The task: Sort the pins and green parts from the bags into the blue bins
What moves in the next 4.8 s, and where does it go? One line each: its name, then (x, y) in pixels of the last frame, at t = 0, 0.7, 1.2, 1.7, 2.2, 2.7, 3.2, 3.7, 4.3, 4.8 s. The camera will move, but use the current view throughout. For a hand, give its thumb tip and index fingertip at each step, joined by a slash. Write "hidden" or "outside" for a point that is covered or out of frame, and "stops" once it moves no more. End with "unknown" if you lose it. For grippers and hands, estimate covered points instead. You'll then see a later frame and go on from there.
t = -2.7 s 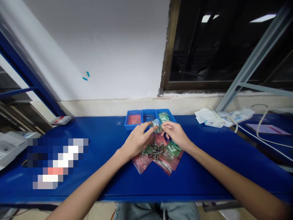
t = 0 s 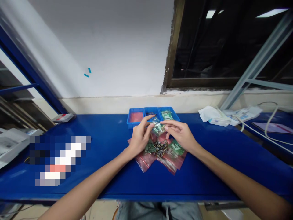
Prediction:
small bag of green parts: (157, 127) (158, 124) (159, 125) (166, 121) (167, 113) stops
pink zip bag of white parts: hidden hidden hidden hidden (138, 139) (138, 139) (136, 137) (137, 137) (138, 124) (146, 121)
left hand: (154, 124)/(155, 116) (152, 128)/(157, 125) (158, 131)/(157, 122) (160, 127)/(167, 122) (163, 111)/(167, 107) (151, 112)/(156, 111) (137, 136)/(139, 136) (137, 139)/(135, 139) (140, 125)/(138, 121) (140, 116)/(137, 112)
right hand: (164, 127)/(160, 123) (167, 126)/(162, 121) (164, 127)/(166, 130) (168, 123)/(168, 121) (170, 110)/(169, 106) (170, 113)/(169, 108) (156, 141)/(151, 138) (151, 152)/(143, 141) (151, 150)/(145, 141) (156, 134)/(156, 119)

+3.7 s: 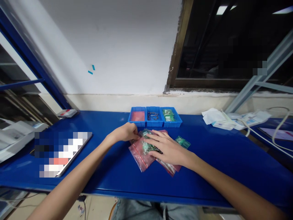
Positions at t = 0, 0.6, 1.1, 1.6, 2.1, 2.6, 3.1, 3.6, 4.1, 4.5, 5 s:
pink zip bag of white parts: (136, 136) (138, 124) (146, 122) (153, 127) (158, 129) (156, 127) (157, 129) (155, 131) (163, 134) (154, 126) (154, 124)
left hand: (137, 138)/(135, 139) (140, 125)/(138, 120) (141, 115)/(138, 112) (144, 120)/(147, 117) (151, 140)/(155, 130) (148, 135)/(153, 128) (153, 141)/(155, 129) (149, 133)/(152, 126) (161, 141)/(168, 123) (152, 124)/(146, 114) (155, 128)/(146, 112)
right hand: (150, 153)/(143, 141) (150, 151)/(145, 141) (156, 135)/(157, 120) (161, 132)/(157, 131) (161, 128)/(158, 133) (166, 129)/(156, 129) (164, 128)/(160, 124) (162, 132)/(159, 131) (164, 128)/(161, 130) (164, 127)/(164, 119) (165, 127)/(166, 122)

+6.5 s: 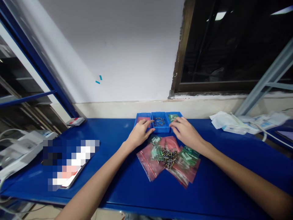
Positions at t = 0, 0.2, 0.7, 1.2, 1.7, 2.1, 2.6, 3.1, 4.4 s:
left hand: (154, 128)/(154, 120) (154, 127)/(156, 125) (154, 127)/(156, 127) (158, 131)/(160, 130) (164, 147)/(165, 142) (163, 142)/(164, 141) (167, 141)/(166, 143) (168, 142)/(168, 139) (167, 141)/(170, 139)
right hand: (173, 126)/(169, 128) (182, 129)/(176, 129) (181, 131)/(175, 128) (178, 135)/(171, 134) (173, 148)/(171, 150) (173, 147)/(171, 151) (173, 140)/(170, 142) (172, 139)/(172, 140) (172, 137)/(173, 146)

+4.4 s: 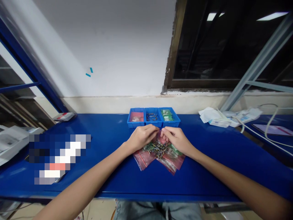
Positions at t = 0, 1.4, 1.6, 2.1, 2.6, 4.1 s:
pink zip bag of white parts: hidden hidden hidden hidden (148, 138) (154, 129)
small metal pin: (160, 130) (160, 126) (160, 127) (159, 118) hidden hidden
left hand: (157, 133)/(160, 132) (160, 128)/(161, 126) (160, 127)/(160, 125) (150, 127)/(154, 127) (151, 133)/(149, 133) (152, 121)/(154, 121)
right hand: (162, 130)/(163, 138) (163, 129)/(160, 126) (162, 129)/(160, 131) (161, 118)/(158, 120) (160, 135)/(159, 140) (157, 134)/(161, 138)

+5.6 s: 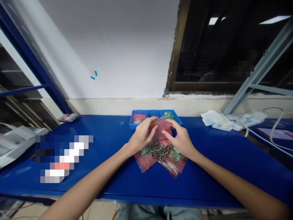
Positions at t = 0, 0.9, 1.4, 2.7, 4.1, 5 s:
pink zip bag of white parts: (161, 130) (163, 127) (162, 121) (141, 116) (138, 118) (138, 118)
left hand: (156, 127)/(159, 118) (153, 127)/(159, 124) (159, 128)/(154, 114) (138, 111)/(140, 111) (148, 136)/(151, 134) (149, 135)/(153, 134)
right hand: (164, 131)/(163, 121) (171, 122)/(166, 126) (165, 128)/(165, 128) (146, 115)/(143, 114) (164, 134)/(159, 135) (159, 142)/(160, 146)

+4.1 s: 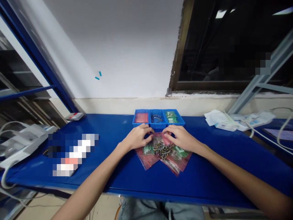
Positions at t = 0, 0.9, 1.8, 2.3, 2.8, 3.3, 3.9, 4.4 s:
left hand: (152, 135)/(154, 134) (153, 135)/(156, 134) (160, 134)/(161, 133) (159, 135)/(161, 133) (162, 133)/(164, 127) (161, 134)/(164, 131) (160, 134)/(164, 131) (163, 134)/(163, 135)
right hand: (167, 134)/(162, 134) (162, 142)/(163, 145) (166, 133)/(164, 135) (163, 136)/(164, 140) (162, 136)/(162, 140) (165, 132)/(165, 134) (163, 134)/(166, 139) (164, 135)/(163, 135)

